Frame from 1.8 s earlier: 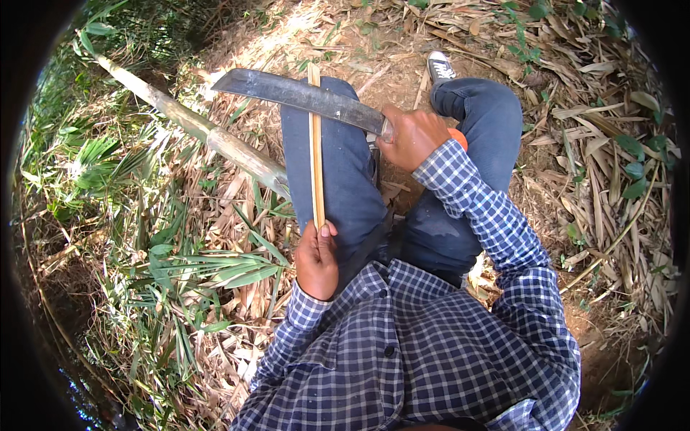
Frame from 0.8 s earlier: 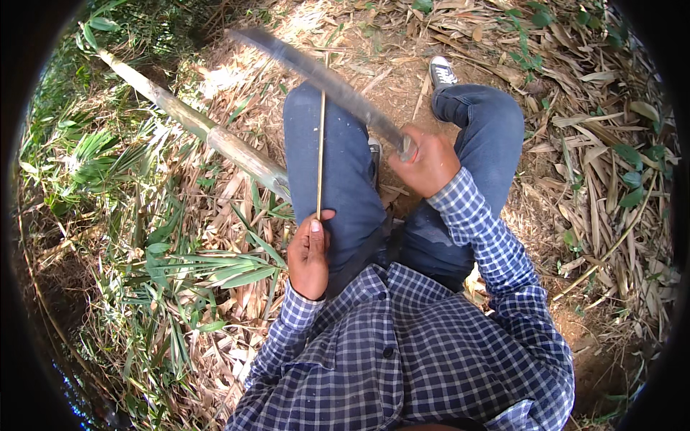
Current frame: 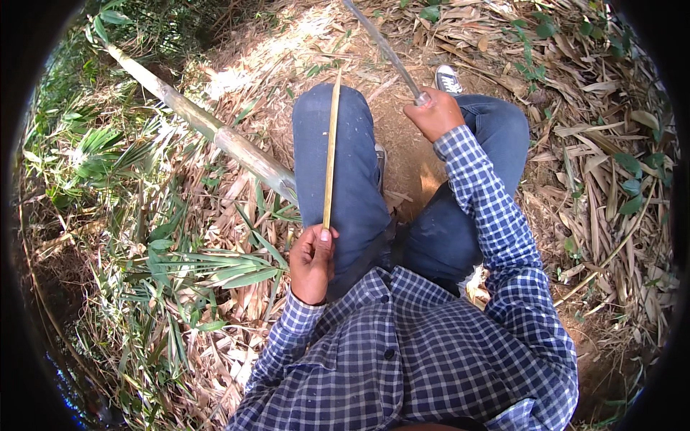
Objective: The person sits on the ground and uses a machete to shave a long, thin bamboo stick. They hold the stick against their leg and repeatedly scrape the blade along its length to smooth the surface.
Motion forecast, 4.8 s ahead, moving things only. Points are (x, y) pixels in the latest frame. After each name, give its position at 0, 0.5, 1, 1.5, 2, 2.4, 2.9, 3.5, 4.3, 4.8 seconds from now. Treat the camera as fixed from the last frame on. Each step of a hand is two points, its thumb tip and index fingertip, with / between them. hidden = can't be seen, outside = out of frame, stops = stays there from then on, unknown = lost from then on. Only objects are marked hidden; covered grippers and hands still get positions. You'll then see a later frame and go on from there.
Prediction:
machete with orange handle: (399, 67) (413, 91) (479, 67) (482, 71) (505, 69) (323, 161) (312, 219) (379, 114) (380, 130) (342, 123)
thin bamboo stick: (331, 151) (364, 150) (418, 128) (417, 131) (450, 74) (314, 132) (346, 144) (335, 100) (341, 97) (335, 91)
left hand: (323, 228)/(334, 234) (340, 223)/(341, 215) (460, 305)/(498, 247) (533, 325)/(556, 284) (389, 140)/(403, 132) (299, 140)/(334, 130) (320, 137)/(334, 133) (318, 144)/(318, 134) (327, 157)/(338, 166) (319, 151)/(335, 163)
right hand: (405, 106)/(414, 107) (389, 117)/(391, 117) (455, 75)/(457, 82) (457, 76)/(460, 84) (455, 70)/(466, 63) (348, 169)/(347, 133) (353, 216)/(343, 163) (384, 170)/(385, 149) (383, 185)/(385, 171) (365, 173)/(373, 147)

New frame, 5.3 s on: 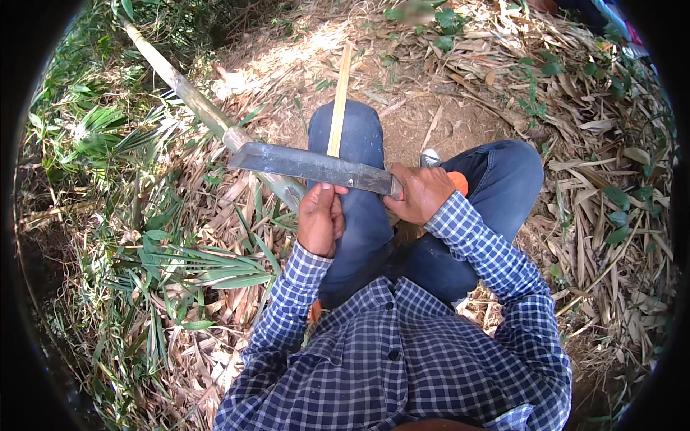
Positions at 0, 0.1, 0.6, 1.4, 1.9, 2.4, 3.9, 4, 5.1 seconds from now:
machete with orange handle: (347, 173) (347, 179) (364, 163) (395, 98) (376, 94) (351, 151) (344, 160) (345, 161) (361, 154)
thin bamboo stick: (339, 116) (344, 122) (345, 142) (332, 159) (338, 133) (337, 106) (326, 103) (327, 105) (328, 165)
left hand: (326, 181)/(341, 192) (331, 187)/(345, 197) (328, 210)/(340, 226) (310, 234)/(319, 252) (323, 195)/(336, 202) (320, 169)/(337, 177) (323, 167)/(332, 177) (324, 167)/(333, 177) (313, 242)/(323, 256)
right hand: (390, 196)/(398, 175) (392, 199)/(401, 180) (408, 181)/(416, 169) (417, 137)/(425, 129) (401, 140)/(404, 126) (385, 167)/(392, 153) (378, 176)/(384, 158) (378, 176)/(385, 158) (401, 161)/(406, 150)

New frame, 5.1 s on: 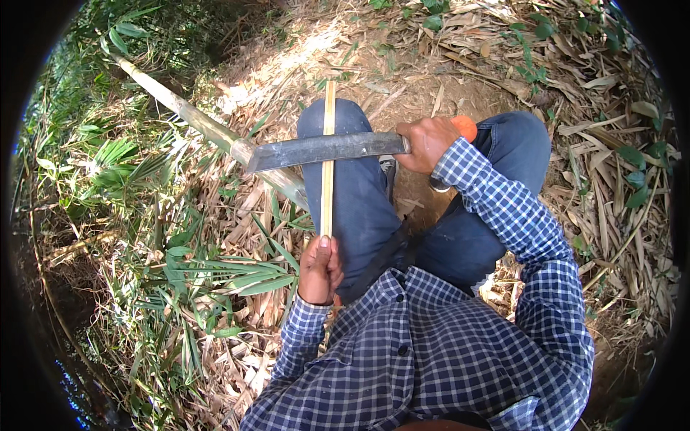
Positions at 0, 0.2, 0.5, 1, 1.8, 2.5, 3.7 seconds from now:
machete with orange handle: (361, 145) (376, 85) (352, 187) (359, 127) (355, 183) (359, 151) (360, 176)
thin bamboo stick: (328, 162) (331, 165) (324, 146) (319, 165) (324, 145) (326, 173) (324, 148)
left hand: (323, 237)/(334, 250) (319, 240)/(332, 255) (317, 213)/(328, 232) (311, 237)/(317, 256) (316, 209)/(335, 202) (326, 226)/(340, 211) (319, 222)/(335, 211)
right hand: (402, 147)/(405, 135) (407, 109)/(414, 103) (390, 179)/(395, 165) (398, 141)/(404, 132) (394, 179)/(400, 166) (397, 158)/(407, 149) (395, 170)/(396, 159)

